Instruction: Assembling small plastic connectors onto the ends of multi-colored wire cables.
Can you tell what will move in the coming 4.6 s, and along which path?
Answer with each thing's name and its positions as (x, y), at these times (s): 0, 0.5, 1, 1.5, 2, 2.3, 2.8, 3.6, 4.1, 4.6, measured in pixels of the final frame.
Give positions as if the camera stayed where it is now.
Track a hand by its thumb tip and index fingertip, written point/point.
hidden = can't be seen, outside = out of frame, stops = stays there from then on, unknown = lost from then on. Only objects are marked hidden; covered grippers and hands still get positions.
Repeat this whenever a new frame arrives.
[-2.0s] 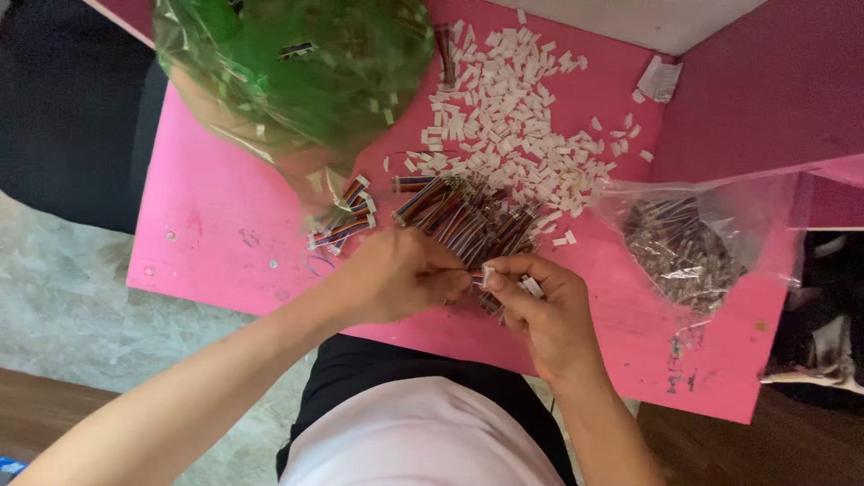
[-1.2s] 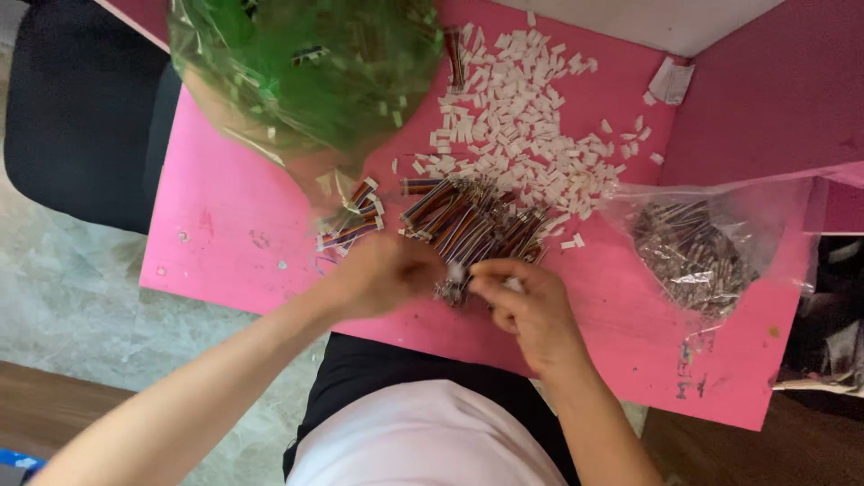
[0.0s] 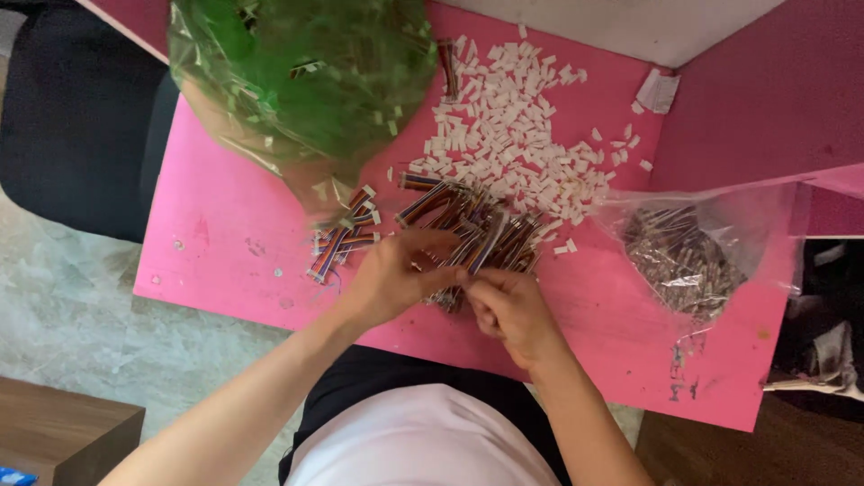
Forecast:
multicolored ribbon cable: (485, 247) (463, 287) (471, 302) (463, 312) (468, 278) (475, 313) (474, 304) (463, 304) (443, 306) (444, 301)
handful of white connectors: hidden hidden hidden hidden hidden hidden (538, 313) (516, 310) (538, 322) (540, 321)
left hand: (455, 271)/(448, 241) (482, 267)/(492, 278) (493, 286)/(500, 292) (492, 293)/(504, 300) (476, 251)/(494, 256) (495, 285)/(507, 298) (491, 296)/(504, 306) (493, 289)/(502, 301) (483, 300)/(478, 317) (485, 300)/(476, 315)
right hand: (467, 280)/(477, 303) (525, 279)/(498, 278) (518, 263)/(497, 264) (513, 260)/(492, 265) (473, 325)/(461, 319) (518, 254)/(502, 262) (524, 279)/(503, 261) (507, 288)/(483, 256) (518, 294)/(497, 283) (521, 297)/(502, 281)

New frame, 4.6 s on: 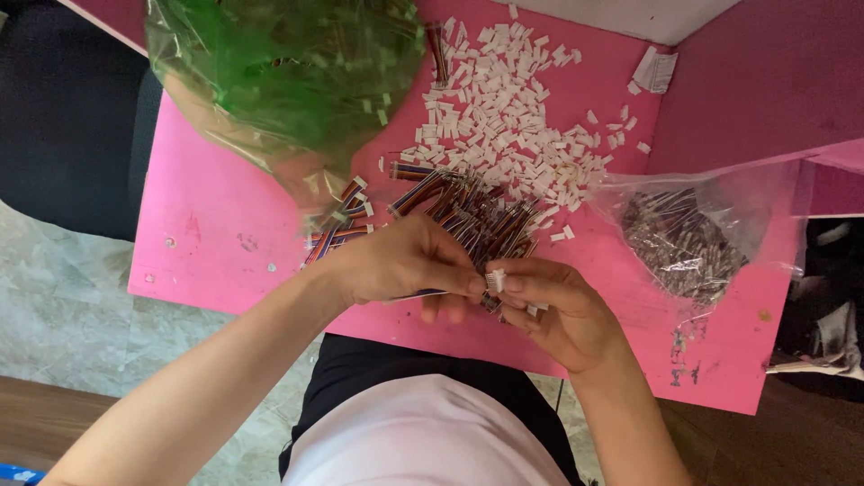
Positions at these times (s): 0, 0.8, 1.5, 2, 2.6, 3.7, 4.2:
multicolored ribbon cable: (435, 290) (464, 273) (463, 267) (481, 252) (350, 213) (346, 237) (346, 237)
handful of white connectors: (536, 308) (531, 278) (522, 279) (528, 270) hidden hidden hidden
white plastic connector: (498, 281) (491, 266) (484, 269) (495, 254) hidden (383, 234) (383, 234)
left hand: (478, 288)/(470, 304) (484, 279)/(474, 293) (457, 273)/(449, 278) (469, 266)/(471, 250) (366, 217)/(366, 209) (467, 261)/(482, 260) (467, 238)/(483, 242)
right hand: (516, 285)/(496, 269) (498, 277)/(492, 263) (486, 277)/(485, 264) (504, 264)/(496, 253) (508, 256)/(494, 272) (462, 297)/(453, 311) (473, 303)/(461, 298)

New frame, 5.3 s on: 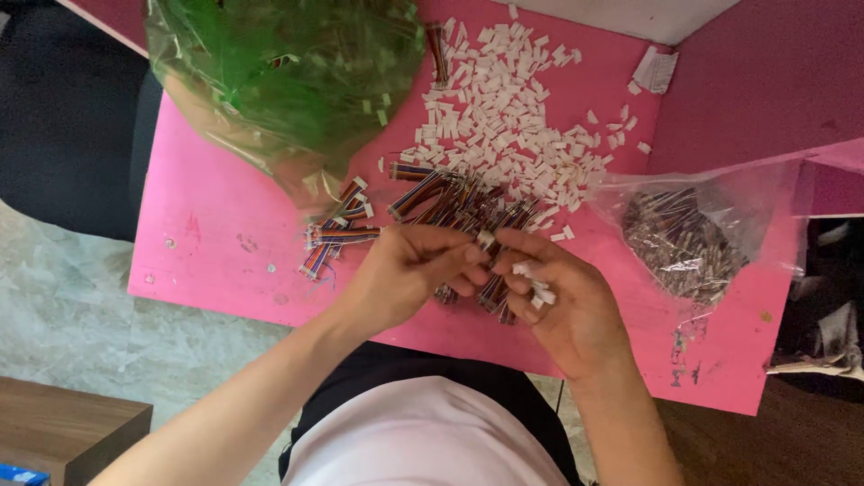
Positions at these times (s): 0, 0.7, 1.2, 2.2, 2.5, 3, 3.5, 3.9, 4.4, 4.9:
multicolored ribbon cable: (462, 263) (460, 287) (440, 294) (478, 262) (473, 262) (355, 215) hidden hidden hidden hidden
multicolored ribbon cable: hidden hidden hidden hidden hidden hidden (463, 249) (459, 247) (450, 258) (449, 286)
handful of white connectors: (539, 290) (533, 313) (547, 311) (547, 286) hidden hidden hidden (470, 313) (495, 305) (529, 293)
white plastic connector: hidden (508, 292) (509, 284) (498, 264) (490, 262) (381, 213) hidden hidden hidden hidden
left hand: (470, 249)/(483, 259) (488, 294)/(490, 310) (485, 289)/(483, 308) (472, 274)/(470, 275) (466, 281)/(456, 291) (359, 223)/(380, 219) (410, 262)/(400, 258) (439, 287)/(413, 278) (451, 234)/(469, 238) (472, 259)/(484, 270)
right hand: (534, 264)/(506, 238) (520, 292)/(499, 259) (531, 284)/(504, 271) (502, 275)/(497, 263) (495, 275)/(491, 261) (530, 264)/(517, 261) (479, 273)/(463, 274) (451, 276)/(445, 292) (448, 304)/(452, 320) (519, 239)/(483, 240)

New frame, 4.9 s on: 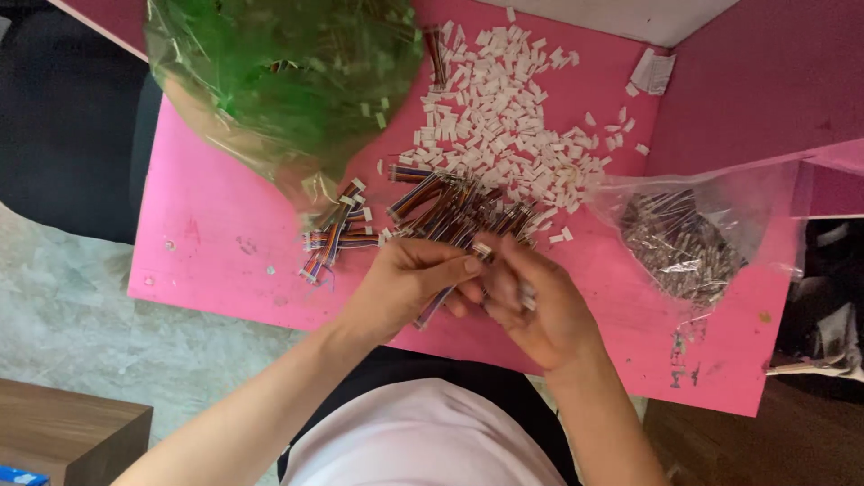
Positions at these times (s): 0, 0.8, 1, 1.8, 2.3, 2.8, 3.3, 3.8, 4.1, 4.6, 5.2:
multicolored ribbon cable: (447, 290) (444, 300) (450, 293) (445, 295) (456, 291) (455, 289) (453, 277) (380, 242) (333, 223) stops
multicolored ribbon cable: hidden hidden hidden hidden hidden hidden hidden hidden hidden (457, 252) (459, 234)
handful of white connectors: (527, 297) (521, 316) hidden hidden hidden hidden (522, 296) hidden hidden hidden hidden
white plastic connector: hidden hidden hidden (488, 294) (483, 294) (480, 292) (478, 280) (409, 239) (367, 210) stops
left hand: (470, 263)/(482, 275) (472, 284)/(487, 296) (472, 291)/(482, 304) (465, 299)/(463, 312) (468, 303)/(460, 309) (463, 297)/(455, 310) (455, 291)/(453, 293) (393, 250)/(400, 243) (404, 251)/(400, 236) (423, 256)/(411, 248) (457, 253)/(450, 257)
right hand: (516, 244)/(481, 245) (502, 280)/(474, 273) (504, 294)/(482, 257) (508, 296)/(491, 280) (498, 300)/(487, 286) (494, 300)/(483, 283) (481, 289)/(480, 275) (501, 268)/(491, 259) (517, 253)/(502, 257) (463, 278)/(450, 270) (461, 278)/(455, 289)

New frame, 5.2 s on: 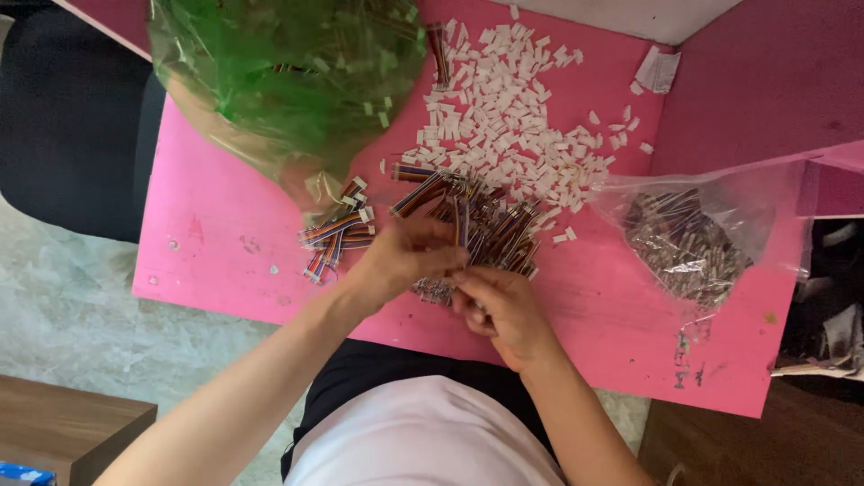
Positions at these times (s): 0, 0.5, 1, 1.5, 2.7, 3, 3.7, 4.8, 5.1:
multicolored ribbon cable: (460, 234) (472, 291) (472, 282) (464, 290) (442, 309) (447, 304) (467, 297) (457, 282) (458, 278)
handful of white connectors: hidden hidden hidden hidden hidden hidden (537, 300) (524, 293) (517, 295)
white plastic connector: hidden hidden hidden hidden (500, 302) (500, 304) (491, 303) (481, 282) (476, 281)
left hand: (457, 253)/(451, 256) (477, 279)/(491, 286) (484, 276)/(496, 283) (478, 278)/(496, 283) (481, 310)/(476, 327) (480, 309)/(478, 320) (476, 315)/(469, 318) (466, 295)/(463, 297) (455, 290)/(453, 293)
right hand: (462, 278)/(456, 288) (523, 255)/(495, 260) (509, 260)/(487, 256) (524, 272)/(500, 254) (523, 305)/(505, 285) (521, 307)/(504, 289) (507, 310)/(496, 294) (489, 294)/(485, 276) (474, 297)/(473, 280)

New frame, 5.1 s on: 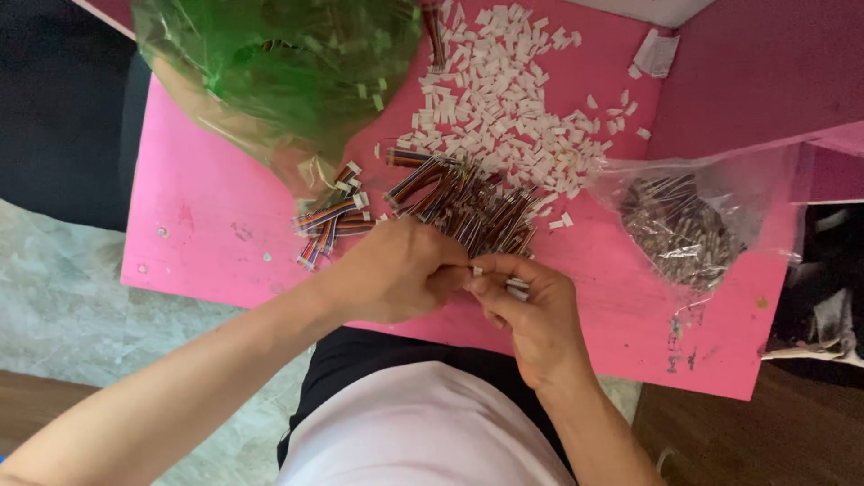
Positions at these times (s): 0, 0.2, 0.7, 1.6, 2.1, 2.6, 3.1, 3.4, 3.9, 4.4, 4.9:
multicolored ribbon cable: (459, 267) (443, 272) (347, 223) (329, 227) stops
multicolored ribbon cable: hidden hidden hidden (464, 228) (454, 247) (460, 297) (448, 303) (454, 293) (456, 305) (428, 304) (435, 301)
handful of white connectors: (517, 286) (515, 285) (532, 294) hidden hidden hidden (508, 266) hidden hidden hidden hidden
white plastic connector: (477, 271) (474, 276) (373, 225) (357, 213) stops
left hand: (455, 281)/(453, 284) (455, 291)/(448, 298) (359, 238)/(356, 231) (451, 262)/(455, 257) (457, 229)/(479, 228) (488, 266)/(499, 283) (477, 289)/(487, 300) (477, 288)/(486, 301) (484, 307)/(489, 321) (474, 297)/(469, 315) (473, 296)/(469, 312)
right hand: (473, 288)/(472, 271) (478, 287)/(474, 272) (532, 259)/(516, 255) (483, 265)/(477, 256) (465, 295)/(457, 300) (513, 252)/(494, 256) (529, 254)/(498, 243) (520, 271)/(493, 260) (508, 290)/(483, 255) (515, 289)/(492, 276) (516, 287)/(493, 274)

